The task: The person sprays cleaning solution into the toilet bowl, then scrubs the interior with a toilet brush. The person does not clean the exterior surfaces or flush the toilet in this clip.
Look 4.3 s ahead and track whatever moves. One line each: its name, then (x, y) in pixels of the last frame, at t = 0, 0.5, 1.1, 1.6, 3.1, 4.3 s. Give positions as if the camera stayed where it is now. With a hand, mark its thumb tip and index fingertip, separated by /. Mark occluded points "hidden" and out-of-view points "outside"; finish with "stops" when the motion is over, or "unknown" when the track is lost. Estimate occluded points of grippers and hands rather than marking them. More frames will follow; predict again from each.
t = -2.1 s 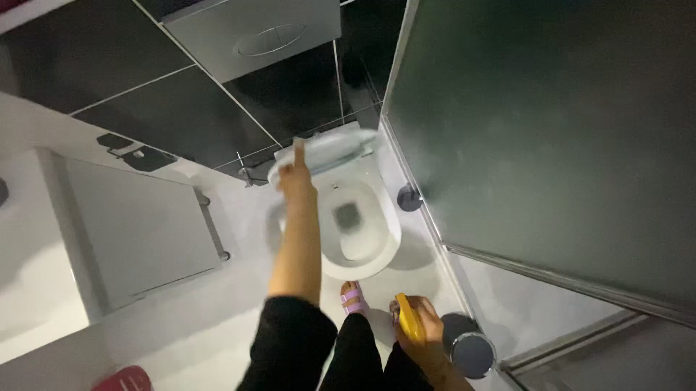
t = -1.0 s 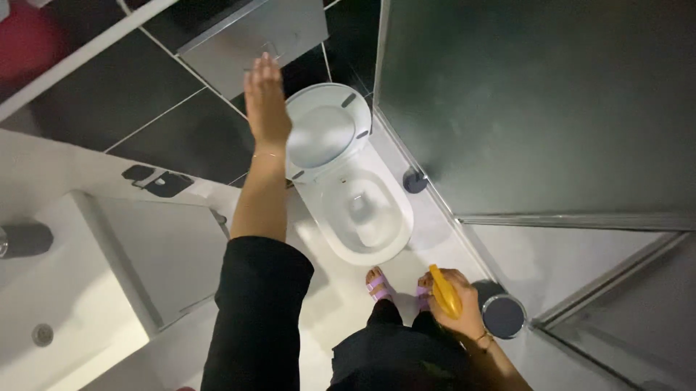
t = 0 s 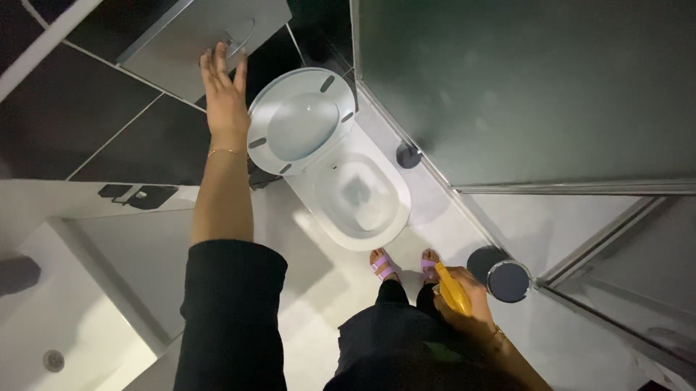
green spray bottle with yellow trigger: (451, 299) (451, 305) (451, 301) (447, 296) (367, 199) (368, 189)
left hand: (233, 95)/(240, 52) (226, 96)/(238, 45) (234, 113)/(252, 62) (343, 232)/(320, 240) (389, 326)/(378, 318) (391, 334)/(387, 326)
right hand: (436, 299)/(436, 276) (439, 308)/(435, 281) (433, 305)/(432, 283) (439, 288)/(434, 283) (345, 174)/(337, 162) (348, 163)/(350, 165)

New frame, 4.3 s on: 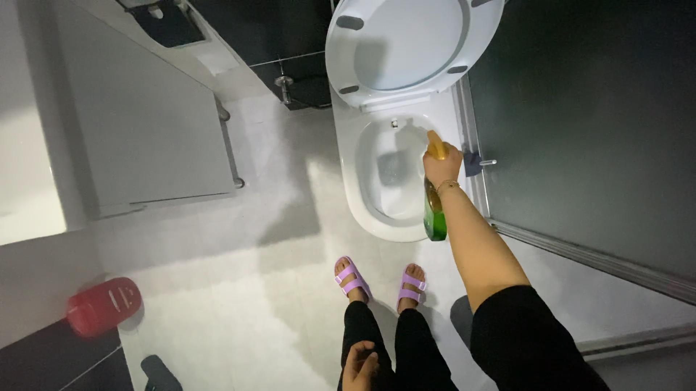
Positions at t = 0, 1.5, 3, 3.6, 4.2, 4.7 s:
green spray bottle with yellow trigger: (435, 193) (464, 175) (442, 209) (437, 187) (424, 189) (399, 186)
left hand: (373, 357)/(372, 346) (376, 353)/(375, 343) (391, 340)/(393, 338) (376, 326)/(378, 317) (367, 164)/(364, 159) (348, 179)/(347, 175)
right hand: (431, 153)/(431, 156) (451, 144)/(449, 133) (432, 176)/(434, 159) (427, 144)/(429, 138) (415, 151)/(414, 148) (386, 151)/(385, 148)

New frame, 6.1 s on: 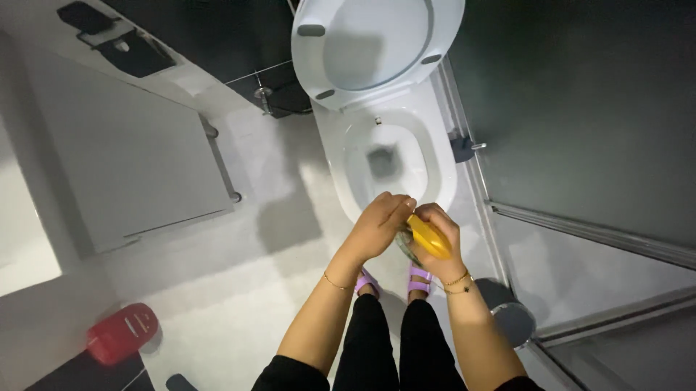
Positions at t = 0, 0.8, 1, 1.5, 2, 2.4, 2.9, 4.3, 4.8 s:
green spray bottle with yellow trigger: (419, 238) (462, 257) (458, 254) (433, 255) (397, 242) (396, 248) (410, 269) (449, 167) (411, 175)
left hand: (412, 202)/(418, 208) (445, 222)/(438, 237) (435, 214)/(445, 216) (426, 230)/(434, 224) (330, 221)/(326, 215) (334, 221)/(331, 213) (336, 224)/(334, 217) (328, 229)/(327, 222) (322, 232)/(321, 225)
right hand: (411, 232)/(418, 227) (447, 246)/(451, 243) (442, 247)/(449, 243) (421, 247)/(424, 235) (386, 216)/(387, 204) (382, 217)/(384, 211) (393, 239)/(394, 228) (428, 130)/(426, 121) (387, 148)/(384, 142)

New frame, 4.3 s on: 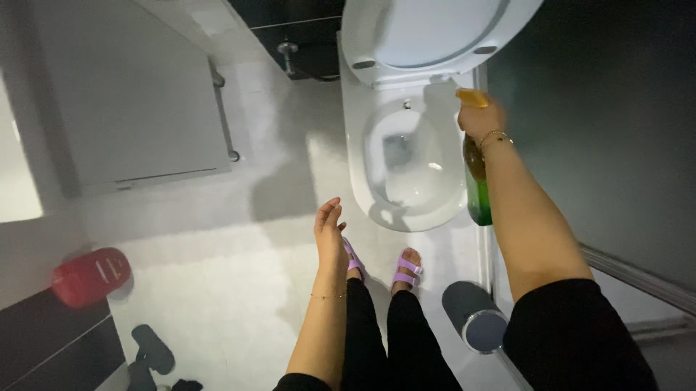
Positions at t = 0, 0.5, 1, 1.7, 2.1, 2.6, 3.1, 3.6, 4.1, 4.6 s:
green spray bottle with yellow trigger: (476, 165) (436, 166) (425, 223) (456, 264) (478, 259) (464, 261) (459, 260) (443, 263) (405, 242) (397, 233)
left hand: (340, 207)/(339, 199) (333, 209)/(332, 201) (334, 210)/(333, 203) (355, 220)/(356, 212) (360, 228)/(360, 220) (365, 229)/(364, 222) (370, 234)/(369, 226) (425, 264)/(422, 228) (433, 248)/(433, 217) (418, 212)/(405, 217)
right hand: (465, 121)/(465, 110) (418, 131)/(415, 123) (405, 189)/(404, 168) (441, 227)/(442, 213) (457, 213)/(459, 212) (439, 221)/(452, 211) (441, 223)/(456, 228) (431, 228)/(449, 228) (398, 255)/(435, 224) (405, 306)/(410, 289)

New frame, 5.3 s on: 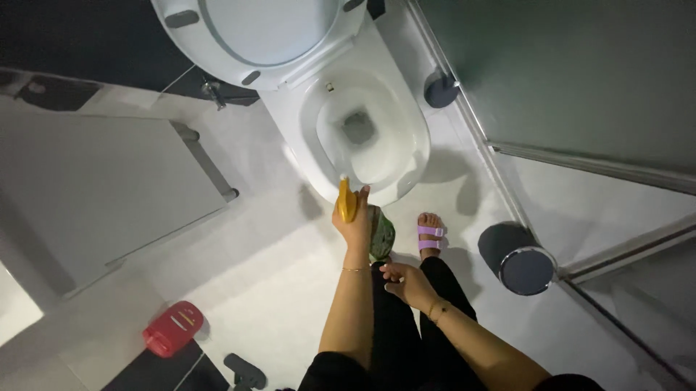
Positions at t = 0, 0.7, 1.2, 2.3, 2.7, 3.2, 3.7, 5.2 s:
green spray bottle with yellow trigger: (368, 223) (357, 224) (330, 220) (365, 199) (362, 201) (342, 207) (344, 238) (330, 214)
left hand: (369, 188)/(358, 195) (354, 188)/(344, 197) (342, 182)/(323, 180) (378, 158)/(362, 166) (376, 160)/(361, 169) (347, 170)/(334, 182) (347, 197)/(333, 206) (355, 180)/(343, 184)
right hand: (385, 287)/(382, 275) (391, 272)/(390, 258) (390, 290)/(389, 278) (402, 288)/(401, 273) (405, 287)/(404, 273) (409, 287)/(406, 271) (411, 290)/(407, 276) (409, 280)/(409, 267)

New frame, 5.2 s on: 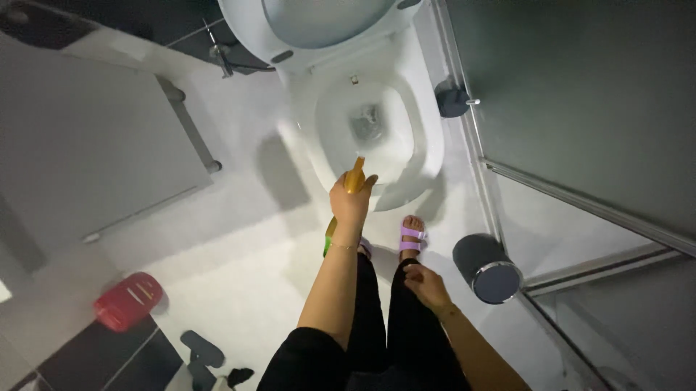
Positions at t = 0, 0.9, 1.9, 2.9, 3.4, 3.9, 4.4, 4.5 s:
green spray bottle with yellow trigger: (344, 209) (336, 207) outside hidden hidden hidden hidden hidden
toilet brush with metal handle: (459, 102) (459, 102) (459, 102) (459, 102) (459, 102) (477, 91) (528, 109) (511, 115)
left hand: (377, 179)/(361, 180) (367, 177)/(351, 171) outside unknown
right hand: (404, 281)/(404, 269) (419, 247)/(420, 239) (344, 227)/(344, 219) (402, 202)/(407, 193) (493, 126)/(498, 123) (476, 104)/(474, 104) (549, 174)/(552, 168) (514, 196)/(524, 180)

